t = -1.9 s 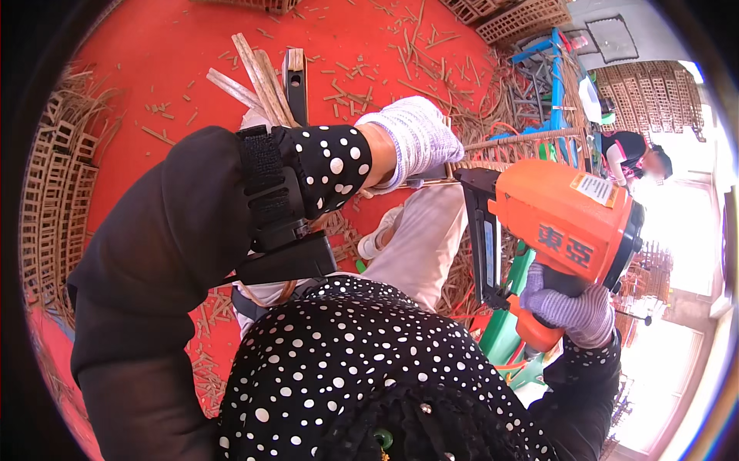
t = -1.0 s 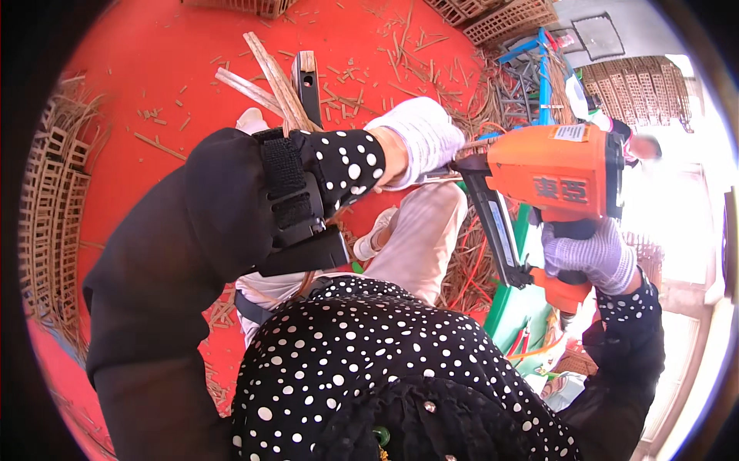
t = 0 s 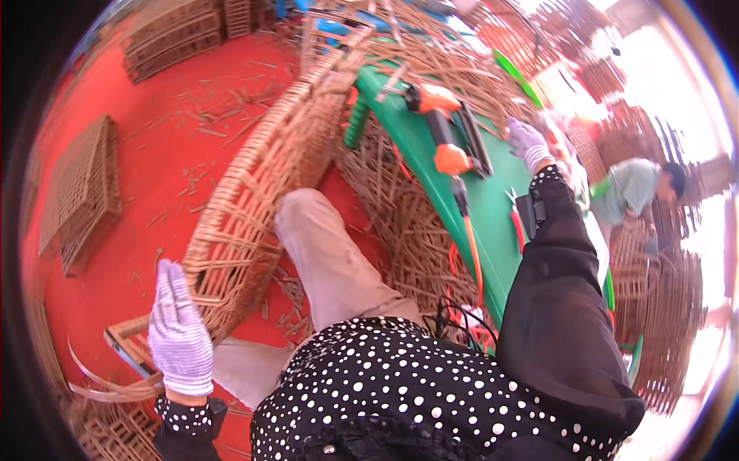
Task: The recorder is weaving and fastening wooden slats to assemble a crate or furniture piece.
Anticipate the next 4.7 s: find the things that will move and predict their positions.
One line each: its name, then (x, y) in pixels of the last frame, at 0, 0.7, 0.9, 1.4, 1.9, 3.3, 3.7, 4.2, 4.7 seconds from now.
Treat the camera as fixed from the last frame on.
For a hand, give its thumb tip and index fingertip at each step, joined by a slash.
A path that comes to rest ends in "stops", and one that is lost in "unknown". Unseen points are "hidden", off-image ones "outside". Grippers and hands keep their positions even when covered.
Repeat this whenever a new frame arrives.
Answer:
woven wicker basket frame: (263, 196) (249, 200) (219, 248) (194, 301) (193, 306) (278, 189) (251, 210) (225, 241) (222, 245)
red-handled snips: (516, 219) (513, 175) (444, 112) (195, 250) (195, 242) (519, 226) stops
yellow-handled metal weaving pick: hidden hidden hidden hidden hidden (546, 257) (538, 260) (349, 231) (250, 246)
left hand: (181, 307)/(172, 262) (185, 317)/(178, 303) (154, 278)/(157, 260) (152, 291)/(154, 270) (135, 280)/(141, 262) (174, 252)/(176, 251) (190, 268)/(182, 240) (198, 283)/(180, 248) (197, 281)/(178, 249)
right hand: (505, 131)/(504, 126) (504, 188)/(516, 178) (443, 141)/(447, 100) (239, 243)/(180, 204) (239, 224)/(195, 191) (522, 215)/(544, 217) (540, 250)/(546, 247) (366, 221)/(352, 201) (252, 250)/(254, 241)

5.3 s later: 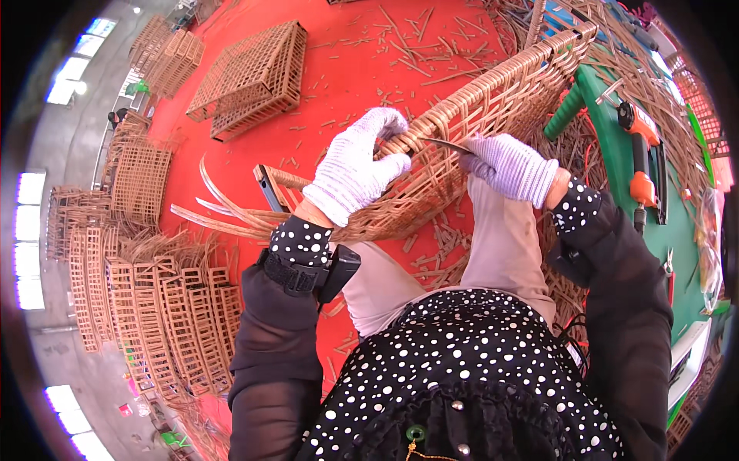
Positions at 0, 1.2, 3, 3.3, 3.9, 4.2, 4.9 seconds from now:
woven wicker basket frame: (456, 141) (450, 149) (458, 153) (453, 156) (442, 158) (404, 184) (377, 202)
left hand: (406, 163)/(399, 129) (419, 153)/(406, 134) (436, 153)/(400, 128) (437, 145)/(402, 134) (397, 137)/(406, 123) (312, 153)/(324, 152) unknown
right hand: (464, 160)/(466, 155) (476, 142)/(482, 136) (477, 141)/(492, 140) (473, 142)/(489, 140) (661, 183)/(659, 170) (679, 228)/(687, 217) (390, 86)/(365, 104)

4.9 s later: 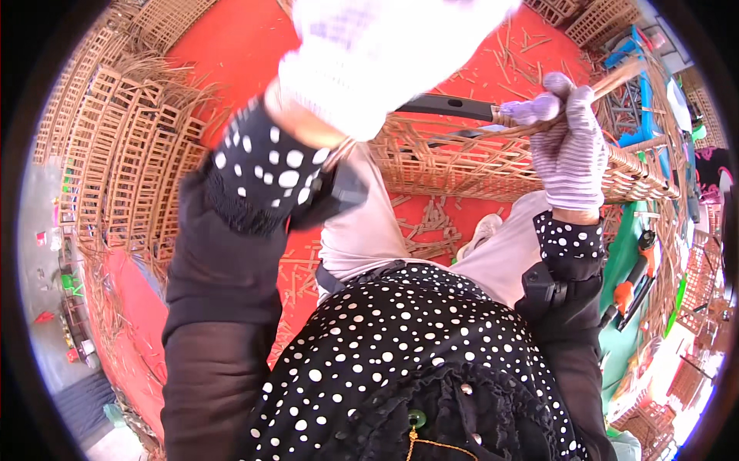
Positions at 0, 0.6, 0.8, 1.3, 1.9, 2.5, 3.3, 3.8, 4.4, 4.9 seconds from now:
woven wicker basket frame: (485, 156) (508, 156) (516, 155) (516, 158) (494, 145) (478, 170) (492, 166) (508, 164) (478, 172) (494, 179)
right hand: (585, 91)/(549, 78) (613, 75)/(630, 130) (656, 100)/(671, 172) outside/(619, 67) outside/(491, 6) (493, 146)/(496, 107) (498, 143)/(495, 116) (496, 135)/(489, 111) (483, 146)/(488, 118) (480, 146)/(483, 121)

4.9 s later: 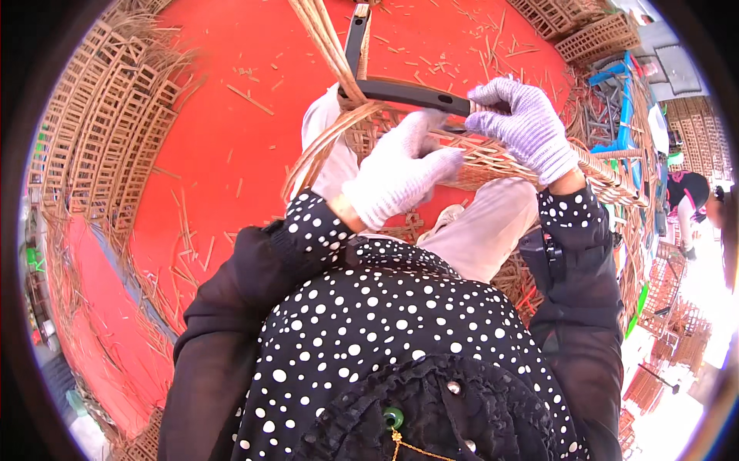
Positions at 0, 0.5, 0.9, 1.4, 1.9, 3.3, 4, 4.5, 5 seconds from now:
woven wicker basket frame: (476, 156) (483, 165) (453, 153) (455, 148) (496, 150) (458, 151) (479, 136) (516, 135) (532, 129)
left hand: (463, 159)/(451, 130) (486, 147)/(470, 130) (451, 78)/(462, 75) (484, 85)/(454, 80) (483, 144)/(471, 117) (432, 86)/(437, 76) (468, 113)/(455, 99) (476, 103)/(454, 80) (491, 85)/(476, 86)
right hand: (467, 123)/(473, 102) (472, 127)/(475, 105) (467, 133)/(482, 96) (466, 131)/(478, 108) (461, 132)/(465, 109) (459, 145)/(467, 125) (496, 122)/(527, 88) (548, 113)/(571, 100) (586, 262)/(601, 270)

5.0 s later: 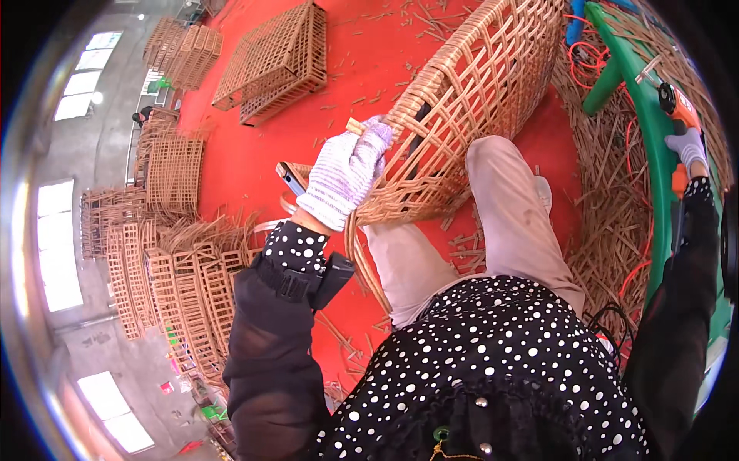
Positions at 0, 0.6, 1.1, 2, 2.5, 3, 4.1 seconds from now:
orange pneumatic nail gun: (686, 133) (544, 170) (463, 191) (464, 191) (466, 191) (472, 166) (690, 172)
woven wicker basket frame: (468, 109) (449, 102) (448, 96) (450, 96) (448, 97) (459, 84) (464, 108)
left hand: (387, 133)/(389, 137) (362, 110)/(363, 136) (356, 107)/(360, 134) (353, 106)/(365, 129) (353, 105)/(363, 126) (361, 103)/(375, 118) (393, 159)/(371, 138)
right hand: (671, 136)/(688, 129) (542, 193)/(540, 165) (483, 182)/(465, 175) (475, 185)/(461, 178) (472, 191)/(461, 176) (479, 207)/(474, 173) (714, 193)/(718, 176)

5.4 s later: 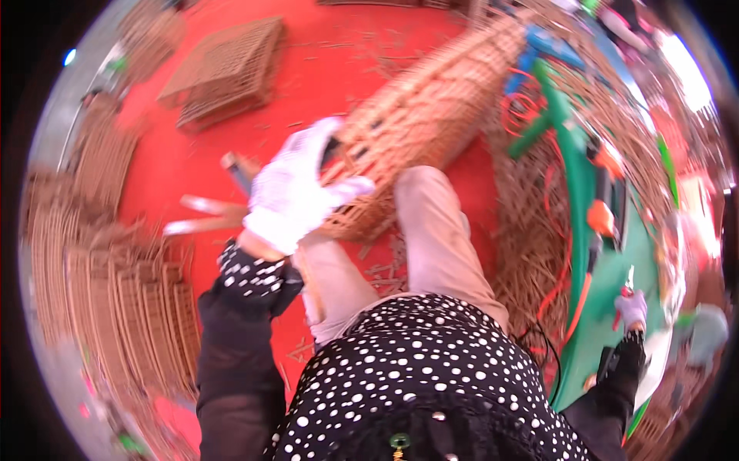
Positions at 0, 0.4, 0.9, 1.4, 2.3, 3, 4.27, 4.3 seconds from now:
woven wicker basket frame: (404, 133) (365, 150) (352, 147) (352, 142) (352, 207) (330, 218) (272, 224) (280, 226)
red-handled snips: (624, 300) (453, 125) (365, 115) (407, 90) hidden hidden hidden hidden
left hand: (366, 183)/(331, 123) (310, 134)/(313, 132) (325, 162)/(323, 147) (274, 116)/(293, 125) (267, 186)/(277, 170) (284, 259)/(252, 226) (349, 293)/(330, 254) (349, 271)/(320, 226)
right hand: (621, 301)/(630, 296) (471, 132)/(460, 86) (378, 117)/(339, 75) (415, 96)/(411, 61) (446, 163)/(427, 117) (400, 120)/(393, 123) (298, 127)/(288, 172) (294, 131)/(288, 178)

